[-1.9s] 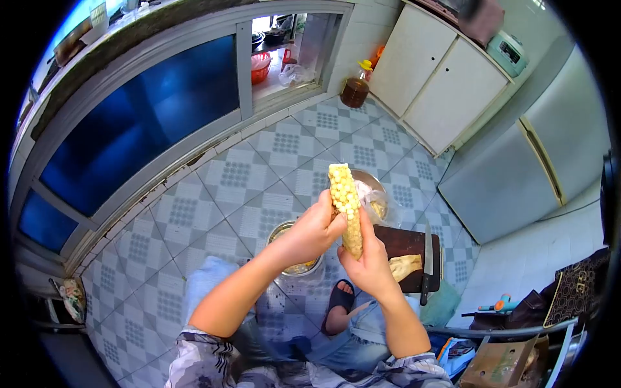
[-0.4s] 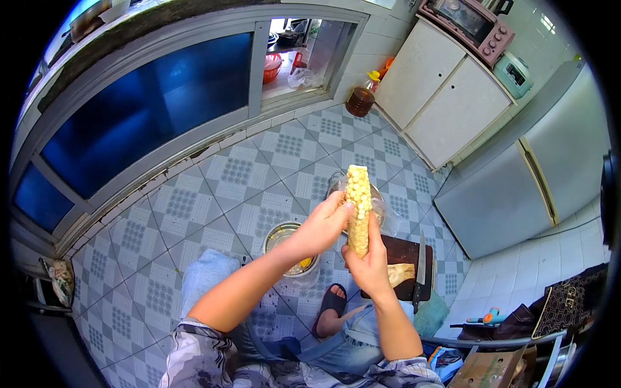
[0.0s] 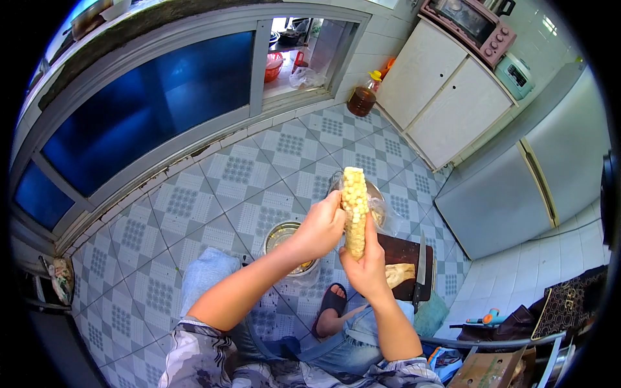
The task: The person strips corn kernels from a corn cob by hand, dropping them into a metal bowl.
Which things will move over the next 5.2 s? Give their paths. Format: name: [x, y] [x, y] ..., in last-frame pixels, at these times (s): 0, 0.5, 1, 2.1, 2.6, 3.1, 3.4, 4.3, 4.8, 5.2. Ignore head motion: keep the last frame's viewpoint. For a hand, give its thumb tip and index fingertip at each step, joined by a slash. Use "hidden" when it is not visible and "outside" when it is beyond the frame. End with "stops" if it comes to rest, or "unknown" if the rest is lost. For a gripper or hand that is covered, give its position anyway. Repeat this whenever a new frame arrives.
pale yellow corn cob: [355, 211] [359, 211] [360, 210] [356, 212] [361, 210] [367, 210] [374, 218] [382, 220] [365, 215] [357, 213]
handful of corn kernels: hidden hidden hidden hidden hidden [342, 220] [329, 219] hidden hidden hidden
left hand: [343, 207]/[345, 204] [357, 217]/[351, 209] [354, 220]/[359, 209] [351, 209]/[357, 209] [353, 209]/[362, 206] [348, 199]/[360, 203] [331, 198]/[344, 209] [297, 229]/[298, 235] [350, 197]/[355, 211] [357, 212]/[356, 201]
right hand: [345, 249]/[367, 210] [353, 247]/[377, 207] [356, 248]/[380, 207] [355, 253]/[379, 207] [357, 249]/[385, 205] [354, 248]/[372, 209] [358, 243]/[367, 213] [369, 240]/[374, 216] [358, 248]/[373, 219] [353, 248]/[372, 212]

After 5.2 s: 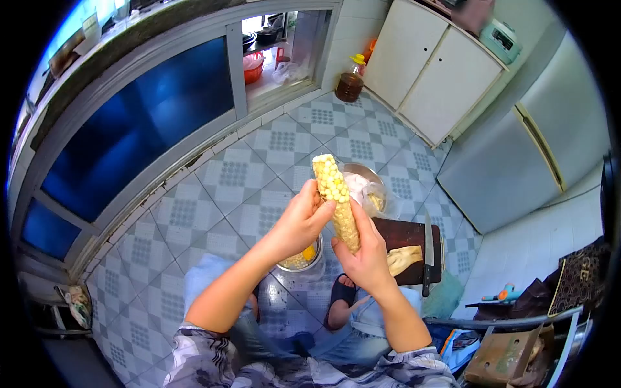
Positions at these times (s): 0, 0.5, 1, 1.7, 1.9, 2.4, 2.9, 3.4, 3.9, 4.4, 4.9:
left hand: [335, 200]/[336, 189] [322, 199]/[331, 189] [316, 200]/[317, 192] [322, 192]/[327, 196] [321, 192]/[326, 195] [316, 201]/[326, 193] [323, 195]/[333, 188] [329, 197]/[338, 196] [320, 204]/[335, 199] [324, 201]/[335, 197] [326, 193]/[335, 198]

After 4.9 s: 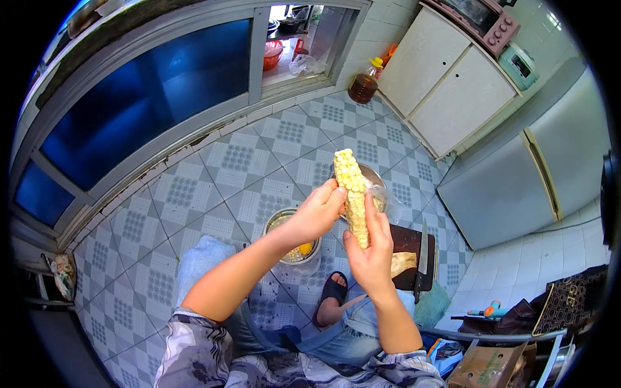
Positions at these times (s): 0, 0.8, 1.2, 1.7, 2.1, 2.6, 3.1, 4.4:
pale yellow corn cob: [353, 197] [350, 199] [351, 197] [362, 197] [361, 197] [356, 197] [362, 198] [367, 204]
left hand: [344, 188]/[352, 195] [345, 182]/[349, 184] [341, 185]/[341, 181] [347, 178]/[355, 178] [348, 178]/[351, 182] [342, 178]/[343, 179] [349, 174]/[354, 180] [329, 167]/[343, 184]

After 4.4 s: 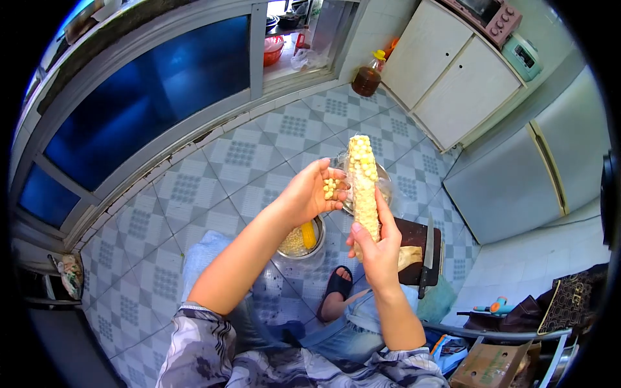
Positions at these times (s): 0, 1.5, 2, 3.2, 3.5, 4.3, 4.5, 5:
pale yellow corn cob: [365, 196] [388, 202] [379, 193] [354, 197] [358, 195] [353, 199] [355, 198] [358, 198]
left hand: [325, 159]/[341, 176] [291, 215]/[295, 219] [351, 177]/[357, 179] [345, 195]/[350, 176] [343, 194]/[353, 175] [344, 187]/[351, 175] [342, 188]/[350, 177] [345, 182]/[353, 175]
right hand: [355, 225]/[373, 189] [388, 234]/[391, 200] [378, 227]/[386, 200] [354, 234]/[371, 193] [354, 231]/[373, 190] [353, 237]/[367, 197] stops

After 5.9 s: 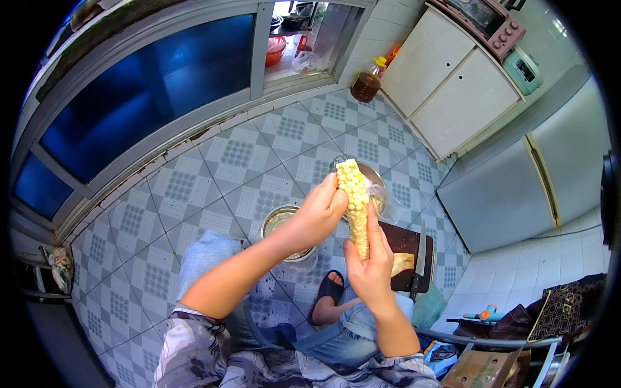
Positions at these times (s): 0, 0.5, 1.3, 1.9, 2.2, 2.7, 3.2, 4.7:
left hand: [342, 191]/[352, 186] [341, 197]/[356, 185] [347, 189]/[360, 186] [339, 192]/[351, 185] [344, 187]/[350, 185] [340, 187]/[345, 182] [340, 193]/[348, 188] [334, 182]/[340, 189]

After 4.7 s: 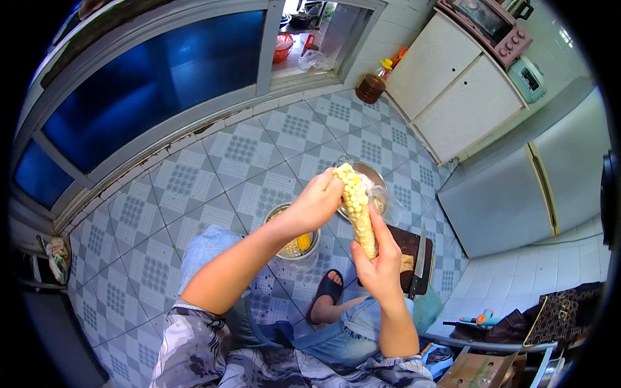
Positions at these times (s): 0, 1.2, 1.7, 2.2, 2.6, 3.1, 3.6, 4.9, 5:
left hand: [344, 180]/[348, 188] [349, 198]/[358, 196] [351, 198]/[357, 197] [360, 192]/[365, 192] [351, 194]/[363, 189] [355, 185]/[363, 186] [344, 185]/[354, 184] [353, 190]/[366, 183] [351, 189]/[362, 183]

